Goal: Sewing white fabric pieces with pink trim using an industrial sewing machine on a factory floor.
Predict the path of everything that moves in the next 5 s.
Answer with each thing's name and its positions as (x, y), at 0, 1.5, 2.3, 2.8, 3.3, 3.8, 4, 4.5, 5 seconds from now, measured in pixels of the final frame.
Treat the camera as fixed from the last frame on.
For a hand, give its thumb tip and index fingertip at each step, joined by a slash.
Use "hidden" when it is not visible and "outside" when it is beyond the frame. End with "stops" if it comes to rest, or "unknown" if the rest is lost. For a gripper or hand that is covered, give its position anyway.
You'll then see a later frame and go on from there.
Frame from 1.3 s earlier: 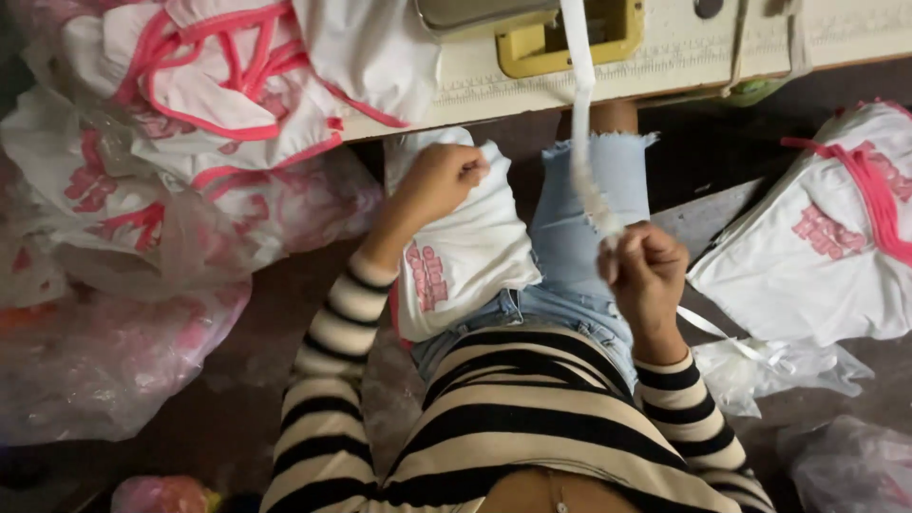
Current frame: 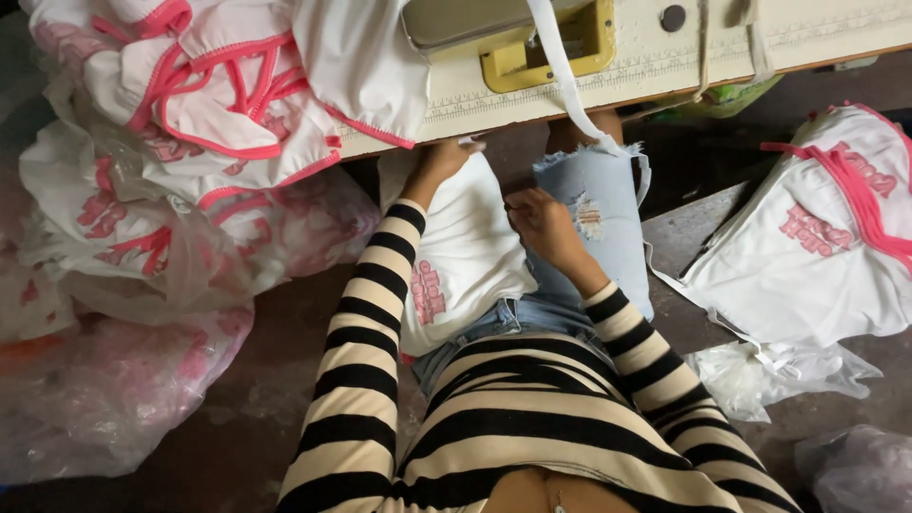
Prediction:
white elastic strip: (573, 100) outside (526, 128) (540, 136) (526, 44) (537, 118) (534, 74) (537, 113) (522, 31)
white garment piece with pink trim: (459, 249) (462, 167) (443, 109) (424, 128) (367, 52) (402, 49) (400, 56) (415, 102) (341, 28)
left hand: (480, 130)/(467, 132) (494, 50)/(503, 22) (398, 183)/(376, 176) (308, 205)/(305, 207) (180, 43)/(174, 52) (378, 193)/(364, 174) (414, 167)/(398, 160) (324, 196)/(319, 199) (216, 34)/(209, 42)
right hand: (513, 213)/(510, 202) (593, 31)/(579, 72) (532, 199)/(530, 187) (551, 242)/(540, 223) (530, 98)/(532, 79) (561, 224)/(569, 205) (543, 150)/(546, 146) (554, 225)/(542, 211) (529, 71)/(518, 58)

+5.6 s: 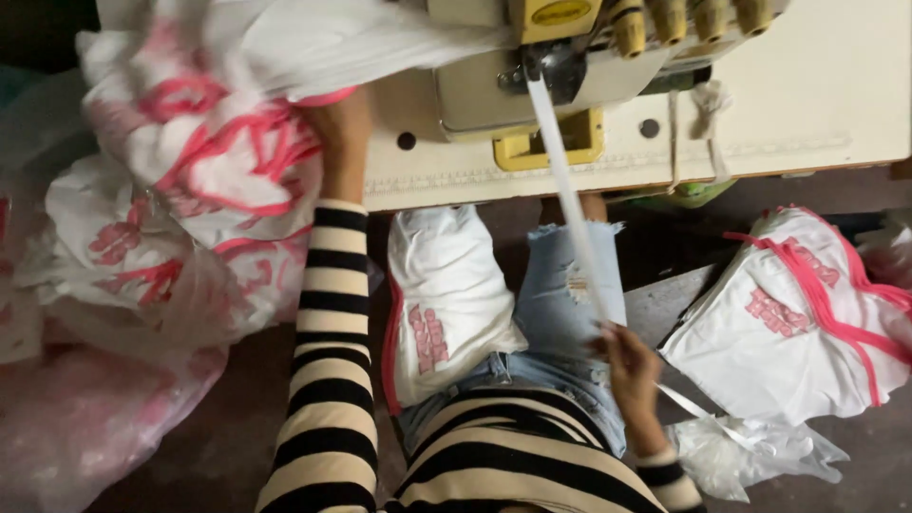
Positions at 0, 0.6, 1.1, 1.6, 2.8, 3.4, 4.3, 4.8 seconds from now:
white elastic strip: (564, 192) (532, 213) (552, 178) (552, 178) (516, 181) (531, 190) (532, 185) (529, 198)
white garment piece with pink trim: (335, 43) (321, 95) stops
white garment piece with pink trim: (447, 302) (456, 309) (453, 291) (465, 225) (443, 171) (422, 179) (405, 123) (432, 190)
left hand: (396, 114)/(385, 99) (479, 227)/(477, 233) (428, 222)/(431, 214) (473, 88)/(467, 73) (389, 230)/(380, 228) (302, 218)/(296, 223) (388, 240)/(374, 222) (356, 269)/(351, 271)
right hand: (599, 332)/(594, 326) (609, 313)/(604, 307) (478, 321)/(482, 282) (543, 270)/(551, 241) (511, 251)/(507, 266) (541, 279)/(535, 257) (549, 277)/(558, 247) (538, 295)/(526, 287)

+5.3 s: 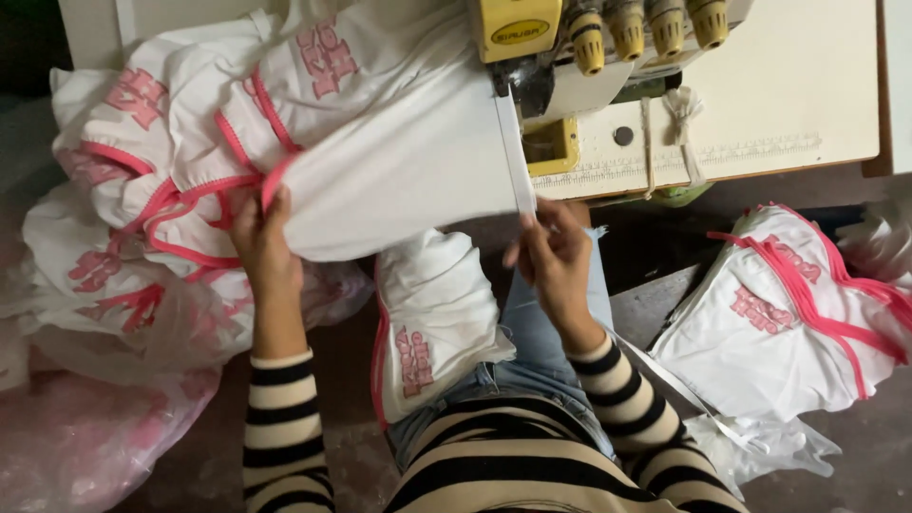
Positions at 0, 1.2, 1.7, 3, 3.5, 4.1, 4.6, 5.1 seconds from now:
white elastic strip: (516, 164) (533, 207) (539, 197) (520, 182) (512, 208) (517, 208) (508, 172) (519, 193)
white garment piece with pink trim: (392, 157) (286, 146) stops
white garment piece with pink trim: (435, 321) (439, 310) (443, 302) (441, 247) (429, 189) (429, 217) (386, 155) (396, 140)
left hand: (287, 185)/(281, 189) (438, 256)/(433, 264) (460, 224)/(456, 225) (489, 133)/(494, 105) (385, 231)/(358, 250) (333, 281)/(330, 292) (244, 165)/(240, 181) (334, 251)/(339, 240)
right hand: (528, 217)/(521, 201) (576, 298)/(567, 302) (538, 284)/(536, 264) (532, 230)/(517, 253) (522, 316)/(520, 316) (535, 324)/(526, 314) (520, 231)/(520, 207) (538, 264)/(537, 253)

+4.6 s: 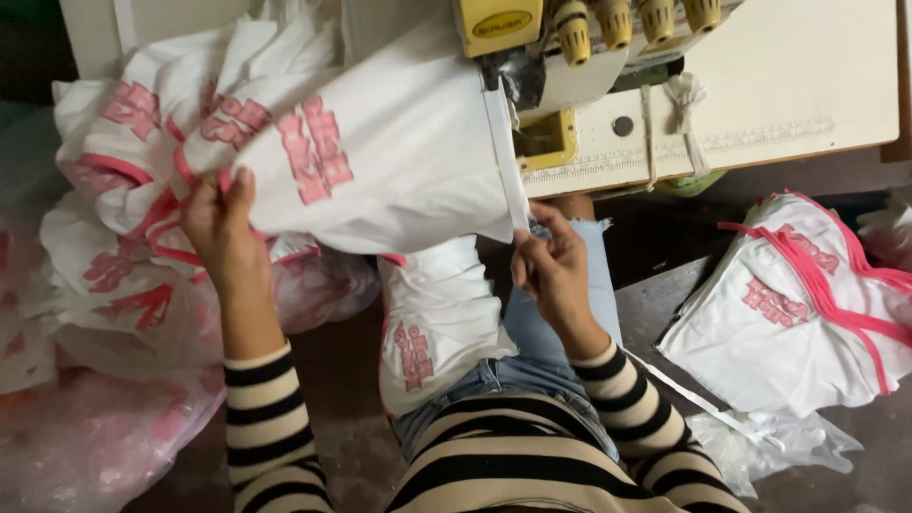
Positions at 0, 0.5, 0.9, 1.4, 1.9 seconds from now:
white elastic strip: (509, 171) (521, 191) (513, 119) (522, 124) (504, 103)
white garment piece with pink trim: (385, 157) (396, 140) stops
left hand: (243, 173)/(241, 188) (337, 254)/(342, 242) (382, 232)/(373, 249) (377, 234)/(372, 234) (381, 234)/(372, 227)
right hand: (519, 233)/(520, 207) (539, 265)/(538, 254) (526, 127)/(517, 136) (539, 141)/(545, 141) (506, 127)/(495, 133)

